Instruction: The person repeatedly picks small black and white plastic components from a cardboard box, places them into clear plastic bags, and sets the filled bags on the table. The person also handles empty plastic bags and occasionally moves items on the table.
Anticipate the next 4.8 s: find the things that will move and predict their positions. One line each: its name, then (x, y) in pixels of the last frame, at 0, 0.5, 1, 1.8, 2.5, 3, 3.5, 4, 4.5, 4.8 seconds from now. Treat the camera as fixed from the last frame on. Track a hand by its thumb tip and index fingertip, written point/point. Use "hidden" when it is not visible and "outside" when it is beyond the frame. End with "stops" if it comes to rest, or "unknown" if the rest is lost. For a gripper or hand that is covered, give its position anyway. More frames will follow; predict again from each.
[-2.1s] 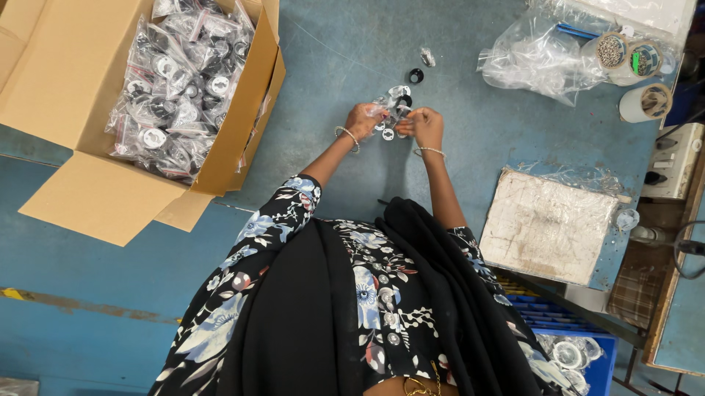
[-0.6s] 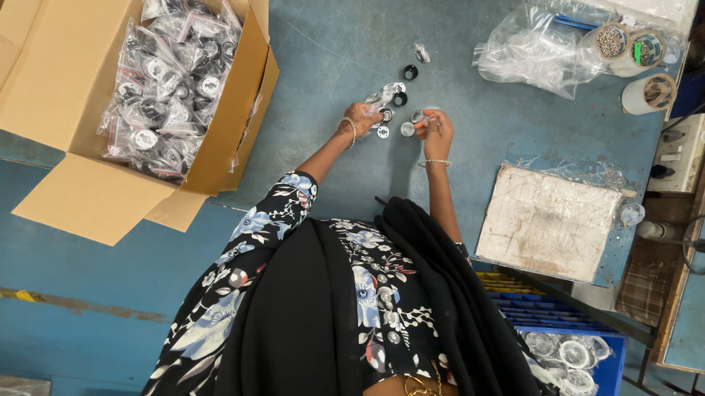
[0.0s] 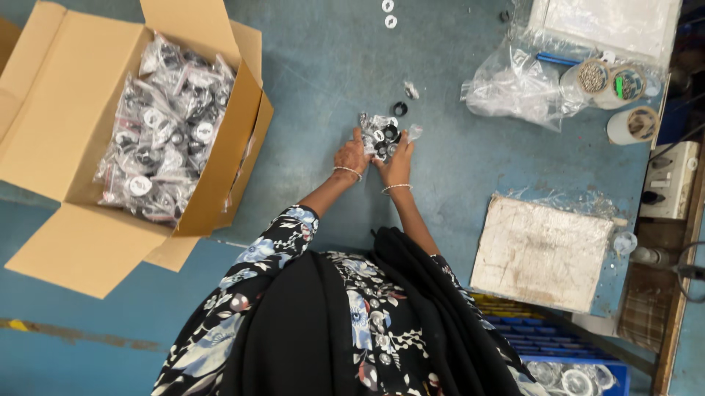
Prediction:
large clear plastic bag of empty pouches: (520, 88) (520, 88) (520, 88) (520, 88) (520, 88) (518, 100) (520, 83) (514, 87) (505, 94) (489, 105)
small clear zip pouch: (413, 134) (420, 107) (345, 173) (386, 179) hidden hidden hidden hidden hidden hidden
pile of black and white parts and screw packets: (382, 134) (369, 81) stops
left hand: (372, 154)/(357, 130) (346, 105)/(338, 90) (339, 159)/(348, 161) (379, 170)/(405, 180) (462, 63)/(439, 41) (466, 122)/(468, 101) (487, 111)/(491, 103) (486, 130)/(484, 102) (445, 160)/(445, 118) (438, 161)/(448, 124)
right hand: (372, 160)/(405, 131) (405, 115)/(405, 119) (350, 178)/(349, 166) (379, 168)/(377, 182) (540, 64)/(536, 62) (469, 146)/(466, 156) (484, 96)/(479, 95) (469, 115)/(473, 115) (551, 79)/(545, 89) (483, 102)/(504, 74)

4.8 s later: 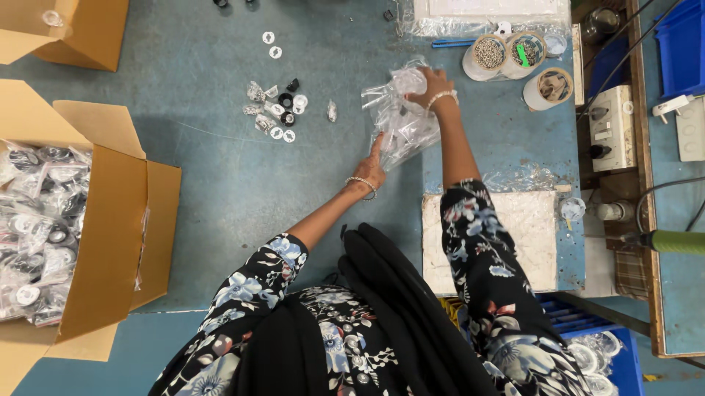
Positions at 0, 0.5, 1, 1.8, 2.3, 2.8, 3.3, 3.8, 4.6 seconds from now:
large clear plastic bag of empty pouches: (403, 114) (434, 164) (480, 204) (468, 237) (467, 232) (472, 219) (458, 215) (327, 244) (327, 244)
left hand: (378, 170)/(378, 131) (399, 194)/(408, 175) (429, 197)/(428, 198) (433, 198)/(428, 194) (421, 196)/(429, 193) (424, 192)/(432, 191) (424, 196)/(424, 185) (177, 305)/(181, 298) (231, 372)/(235, 373)
right hand: (406, 100)/(419, 66) (451, 160)/(469, 139) (505, 195)/(520, 180) (443, 236)/(436, 225) (503, 236)/(496, 221) (513, 222)/(528, 218) (460, 193)/(469, 178) (354, 210)/(350, 207) (224, 302)/(189, 284)

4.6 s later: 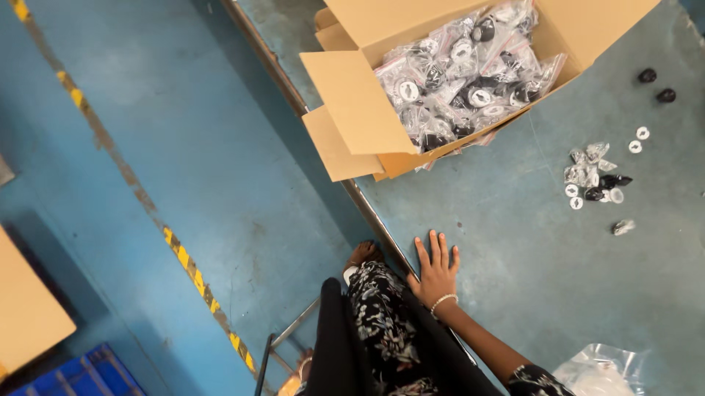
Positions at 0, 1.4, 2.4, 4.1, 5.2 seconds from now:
open cardboard box of bagged parts: (463, 77) (463, 77) (463, 77) (535, 103) (543, 161)
left hand: (303, 290)/(299, 292) (329, 269)/(323, 269) (334, 276)/(327, 275) (461, 133)/(456, 93) (500, 105)/(500, 105)
right hand: (409, 273)/(418, 238) (422, 283)/(417, 249) (419, 280)/(434, 243) (562, 132)/(576, 118) unknown

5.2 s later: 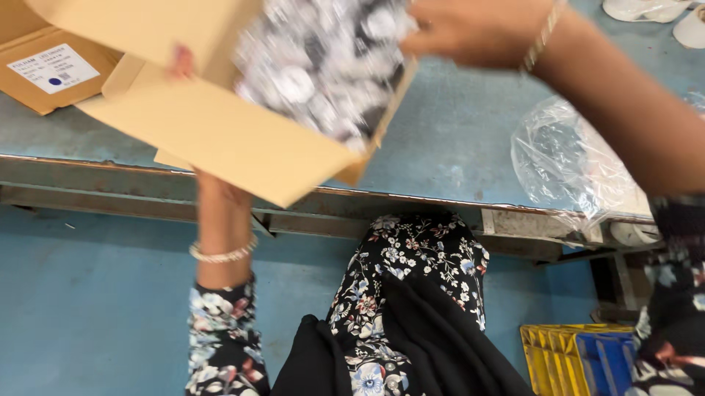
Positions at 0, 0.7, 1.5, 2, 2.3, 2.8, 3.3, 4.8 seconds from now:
open cardboard box of bagged parts: (297, 72) (292, 137) (282, 110) stops
small clear zip pouch: hidden hidden (321, 29) (460, 109) (460, 118) (458, 129) (476, 150) (470, 143)
left hand: (184, 79)/(202, 76) (194, 169)/(208, 159) (124, 178)/(100, 170) (459, 126)/(456, 117) (448, 131)/(451, 128) (465, 136)/(464, 136) (473, 152)/(470, 156) (448, 140)/(447, 138)

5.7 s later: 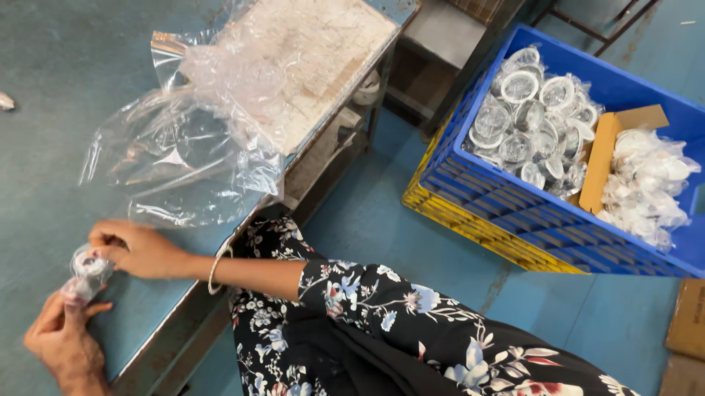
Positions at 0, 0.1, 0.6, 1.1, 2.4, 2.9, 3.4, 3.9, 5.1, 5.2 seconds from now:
small clear zip pouch: (88, 271) (90, 288) (90, 307) (96, 284) outside outside hidden hidden hidden hidden
small clear zip pouch: hidden hidden hidden hidden hidden hidden hidden outside (76, 338) (68, 337)
small packet of screws: hidden hidden hidden (55, 315) (21, 305) outside outside stops
white plastic disc: hidden hidden hidden (39, 328) (7, 308) stops
left hand: (79, 298)/(88, 291) (84, 314)/(87, 307) (72, 326)/(83, 322) (74, 299)/(86, 285) (59, 289)/(29, 285) outside outside outside (102, 334)/(108, 331) (96, 336)/(102, 332)
right hand: (98, 254)/(104, 253) (99, 271)/(104, 268) (100, 289)/(105, 290) (108, 272)/(112, 271) outside outside outside outside (86, 338)/(90, 335) (87, 333)/(89, 334)

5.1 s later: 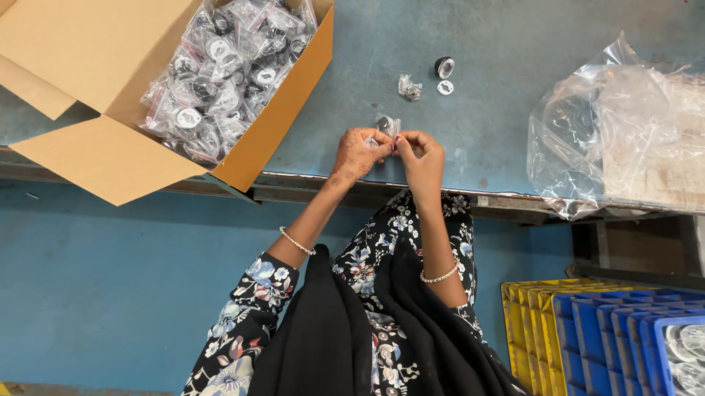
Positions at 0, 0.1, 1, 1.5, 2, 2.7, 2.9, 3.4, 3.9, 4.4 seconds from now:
small clear zip pouch: (387, 130) (388, 125) (393, 127) (393, 130) (405, 125) (414, 112) (432, 101) (425, 97) (424, 61) hidden
small packet of screws: hidden hidden hidden hidden hidden (397, 104) (389, 78) (383, 100) (380, 91) (375, 81)
round plastic cap with clear rim: hidden hidden hidden hidden (414, 124) (424, 113) (440, 106) (416, 100) (433, 78) (433, 78)
white plastic disc: hidden hidden hidden hidden hidden (426, 113) (443, 107) (419, 102) stops
left hand: (393, 143)/(390, 145) (393, 141)/(392, 142) (395, 148)/(386, 143) (385, 129)/(373, 127) (391, 118)/(387, 112) (390, 104)/(388, 100) (381, 78)/(377, 76) (393, 101)/(389, 98) (393, 76)/(399, 71) (201, 77)/(202, 71)
right hand: (398, 138)/(396, 138) (403, 136)/(397, 136) (399, 139)/(396, 142) (402, 137)/(401, 146) (426, 123)/(413, 120) (433, 114)/(434, 107) (448, 112)/(453, 113) (441, 84)/(445, 83) (444, 50)/(445, 50) (265, 45)/(254, 32)

